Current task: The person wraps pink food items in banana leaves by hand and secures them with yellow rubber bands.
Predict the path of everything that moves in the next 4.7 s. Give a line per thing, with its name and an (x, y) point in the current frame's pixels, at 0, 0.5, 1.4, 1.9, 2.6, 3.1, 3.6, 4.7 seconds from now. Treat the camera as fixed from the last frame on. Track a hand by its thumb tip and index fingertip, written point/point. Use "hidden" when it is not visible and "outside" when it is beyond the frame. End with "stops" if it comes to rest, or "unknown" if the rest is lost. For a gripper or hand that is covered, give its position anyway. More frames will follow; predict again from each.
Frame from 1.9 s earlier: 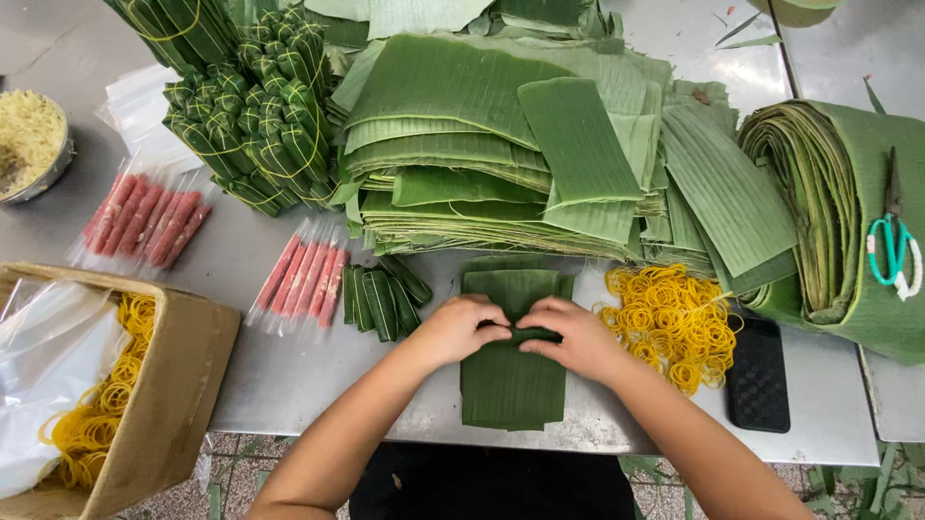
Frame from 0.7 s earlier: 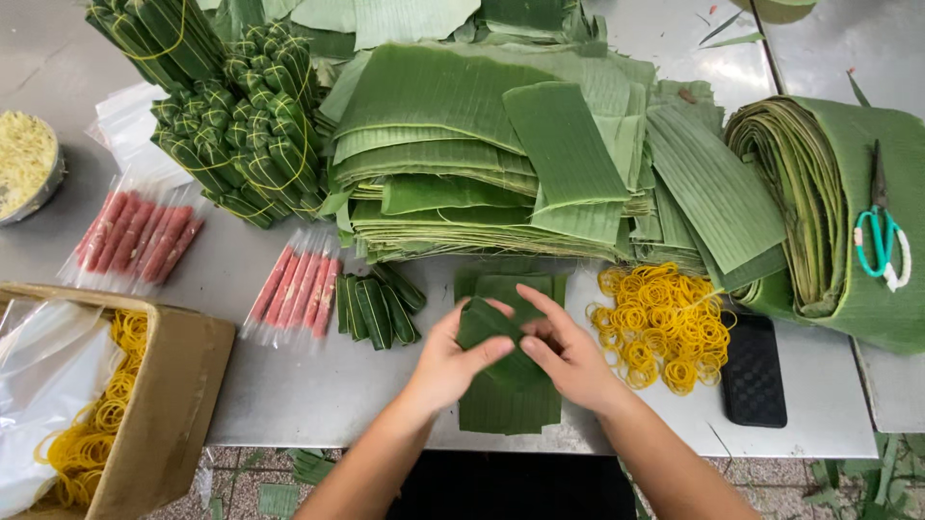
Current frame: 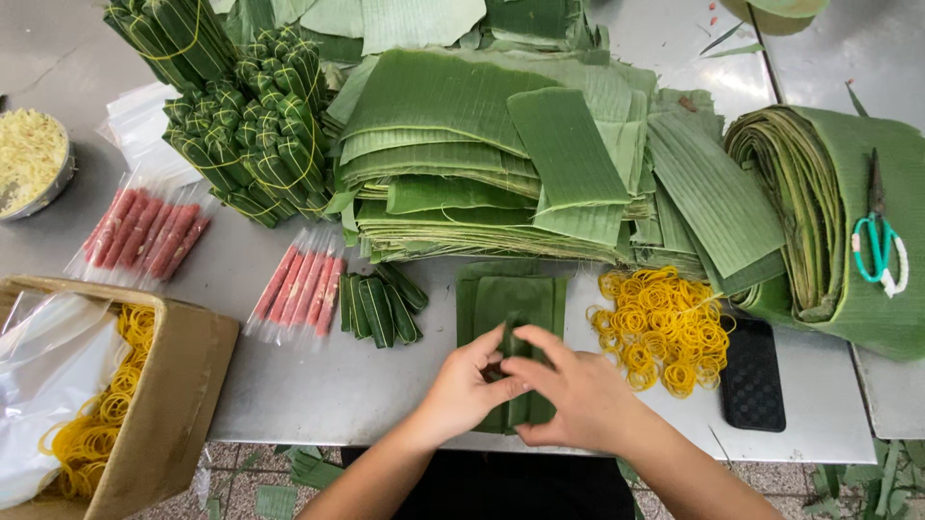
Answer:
banana leaf parcel: (515, 376) (510, 370) (532, 393) (549, 398) (552, 367) (554, 334) (524, 310) (526, 349)
yellow rubber band: hidden hidden hidden hidden (596, 312) (559, 333) (515, 322) (519, 361)
left hand: (526, 389)/(516, 333) (529, 400)/(519, 334) (530, 454)/(530, 357) (544, 453)/(545, 352) (550, 418)/(545, 327) (534, 394)/(555, 311) (515, 356)/(519, 291) (531, 405)/(532, 306)
right hand: (524, 430)/(509, 365) (530, 389)/(517, 348) (545, 369)/(544, 346) (554, 364)/(544, 365) (591, 321)/(591, 315) (563, 343)/(564, 350) (525, 366)/(539, 371) (536, 352)/(521, 333)

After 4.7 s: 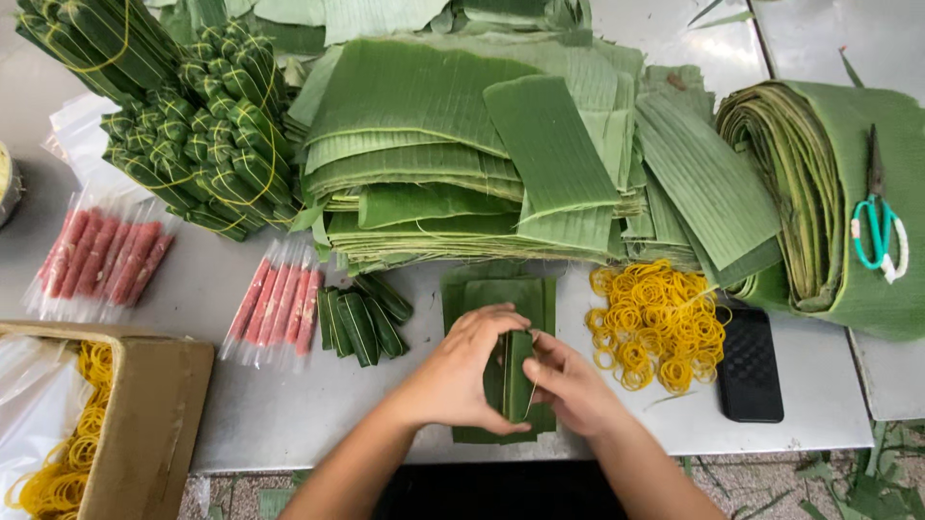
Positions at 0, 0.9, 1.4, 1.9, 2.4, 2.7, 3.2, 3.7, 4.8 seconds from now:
banana leaf parcel: (516, 376) (328, 321) (311, 339) stops
narrow banana leaf pieces: (549, 146) (538, 169) (489, 335) (502, 356) (410, 320) (409, 336) (400, 350) (413, 344) (439, 343)
wide dark green banana leaf: (408, 90) (408, 90) (408, 90) (408, 90) (408, 90) (410, 90) (427, 211) (447, 241) (496, 142)
wide pale green banana leaf: hidden (587, 96) (587, 96) (587, 96) (587, 96) (587, 96) (559, 119) (559, 127) (635, 151)
left hand: (524, 427)/(522, 323) (341, 353)/(323, 306) (483, 366)/(488, 333) (469, 349)/(477, 328) (443, 324)/(461, 323) (428, 343)/(444, 314) (337, 314)/(407, 287) (377, 293)/(385, 267) (440, 347)/(462, 362)
right hand: (529, 363)/(512, 341) (600, 258)/(584, 227) (551, 356)/(538, 318) (518, 375)/(501, 361) (442, 357)/(428, 296) (451, 150)/(461, 90) (545, 210)/(534, 190) (578, 230)/(550, 213) (534, 384)/(514, 392)

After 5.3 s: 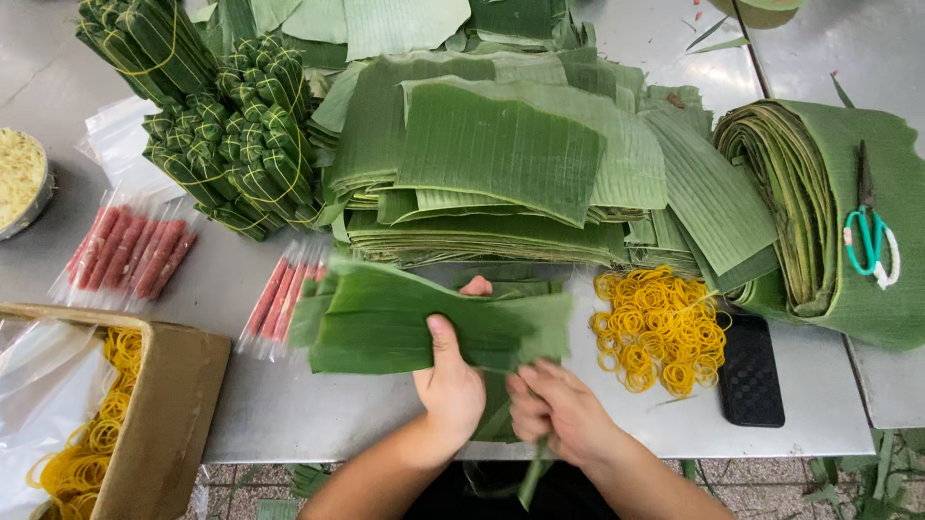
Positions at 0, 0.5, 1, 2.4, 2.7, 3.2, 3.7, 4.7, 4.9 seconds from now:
narrow banana leaf pieces: (434, 321) (334, 287) (448, 319) (512, 333) (516, 335) (515, 334) (522, 332) stops
pink food stick in plastic: (264, 299) (264, 299) (264, 299) (284, 278) (261, 277) (284, 282) (505, 352) (526, 385) (529, 368)
left hand: (436, 321)/(464, 291) (330, 296)/(346, 253) (525, 367)/(533, 340) (284, 288)/(267, 284) (268, 289)/(254, 281) (281, 282)/(259, 286) (484, 354)/(496, 343) (511, 401)/(512, 372) (497, 378)/(499, 364)
right hand: (523, 367)/(526, 391) (742, 453)/(734, 453) (564, 353)/(537, 312) (523, 390)/(500, 368) (508, 408)/(499, 377) (506, 406)/(502, 378) (533, 373)/(525, 354) (542, 402)/(540, 367) (549, 382)/(561, 363)

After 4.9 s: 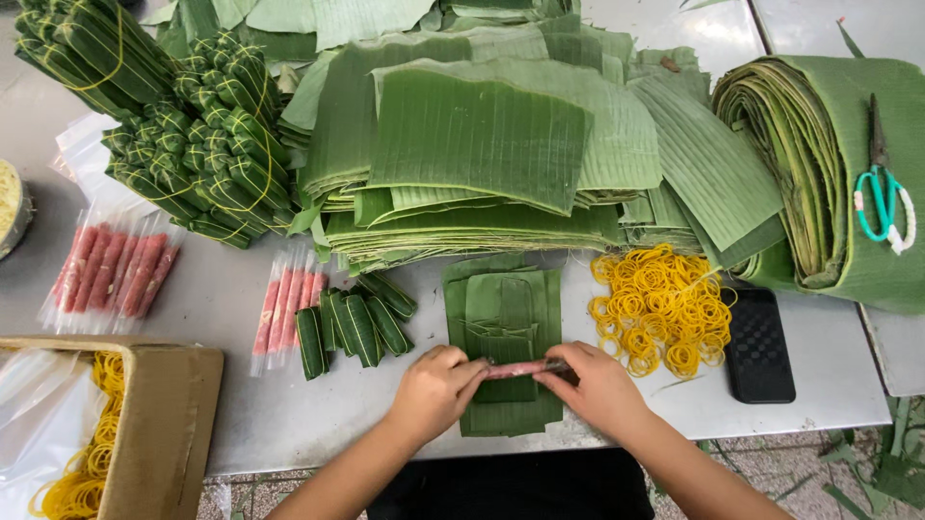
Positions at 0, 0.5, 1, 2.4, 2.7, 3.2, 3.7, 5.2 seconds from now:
banana leaf parcel: hidden hidden (505, 340) (504, 377) (514, 370) (516, 357) (517, 334) (512, 380)
left hand: (482, 379)/(484, 365) (496, 390)/(492, 359) (502, 356)/(493, 344) (485, 430)/(489, 407) (507, 383)/(503, 364) (512, 368)/(510, 343) (510, 346)/(508, 327) (518, 406)/(512, 335)
right hand: (537, 381)/(549, 360) (522, 375)/(528, 366) (519, 362)/(514, 347) (533, 435)/(522, 361) (535, 376)/(528, 355) (524, 378)/(524, 349) (523, 354)/(521, 327) (523, 430)/(502, 354)

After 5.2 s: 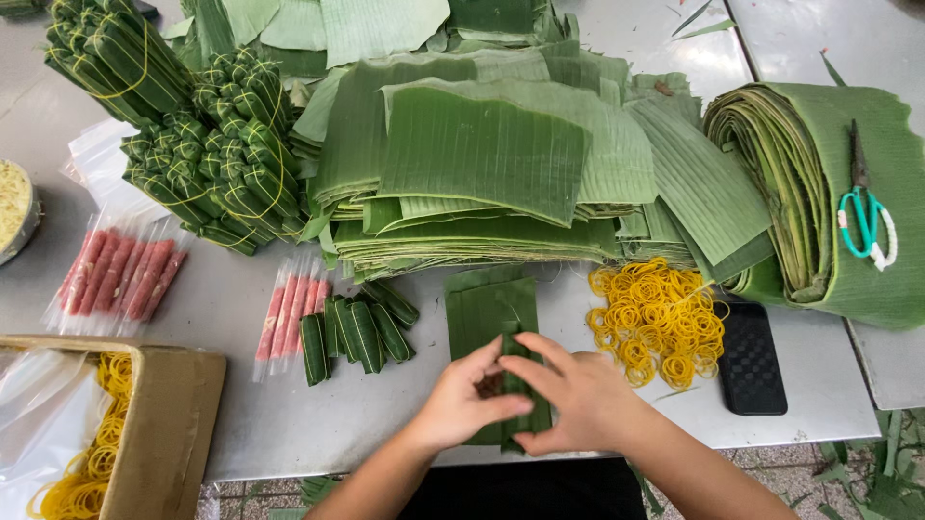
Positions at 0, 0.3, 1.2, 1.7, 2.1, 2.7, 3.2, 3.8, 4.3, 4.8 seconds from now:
banana leaf parcel: (515, 387) (514, 392) (531, 392) (559, 414) (545, 391) (524, 378) (494, 363) (508, 371) (497, 385) (511, 385)
yellow rubber band: hidden hidden hidden hidden hidden (559, 344) (509, 368) (508, 368) (498, 383) (508, 383)
left hand: (521, 413)/(515, 344) (516, 442)/(509, 337) (537, 429)/(529, 354) (539, 457)/(549, 366) (548, 441)/(522, 344) (532, 428)/(524, 326) (483, 411)/(505, 325) (504, 416)/(516, 334) (523, 398)/(468, 351) (531, 441)/(508, 331)
right hand: (526, 437)/(506, 361) (522, 435)/(506, 370) (548, 412)/(543, 371) (554, 373)/(547, 375) (612, 298)/(621, 286) (566, 348)/(561, 344) (520, 357)/(521, 363) (513, 426)/(523, 418) (552, 365)/(523, 325) (532, 414)/(507, 366)

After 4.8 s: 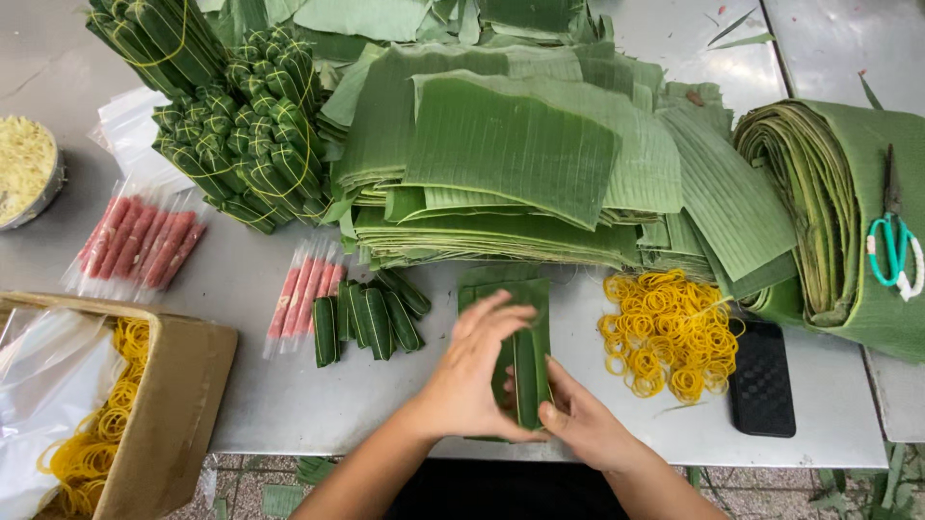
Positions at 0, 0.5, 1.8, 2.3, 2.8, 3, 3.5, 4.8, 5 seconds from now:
banana leaf parcel: (529, 376) (434, 381) (339, 341) stops
wide dark green banana leaf: (510, 149) (510, 149) (559, 265) (400, 285) (482, 339) (502, 325) (508, 370) (507, 411) (507, 411)
wide pale green banana leaf: (643, 159) (643, 159) (643, 159) (643, 159) (643, 159) (643, 159) (643, 159) (636, 259) (566, 270)
left hand: (540, 434)/(526, 324) (439, 426)/(429, 331) (463, 322)/(475, 303) (386, 300)/(395, 285) (466, 358)/(474, 339) (469, 341)/(489, 330) (482, 364)/(460, 305) (378, 278)/(397, 272) (452, 317)/(462, 302)
right hand: (543, 408)/(519, 359) (520, 353)/(514, 349) (571, 318)/(556, 297) (640, 307)/(624, 348) (522, 388)/(514, 363) (568, 361)/(548, 361) (904, 421)/(829, 390) (619, 336)/(606, 367) (544, 367)/(529, 359)

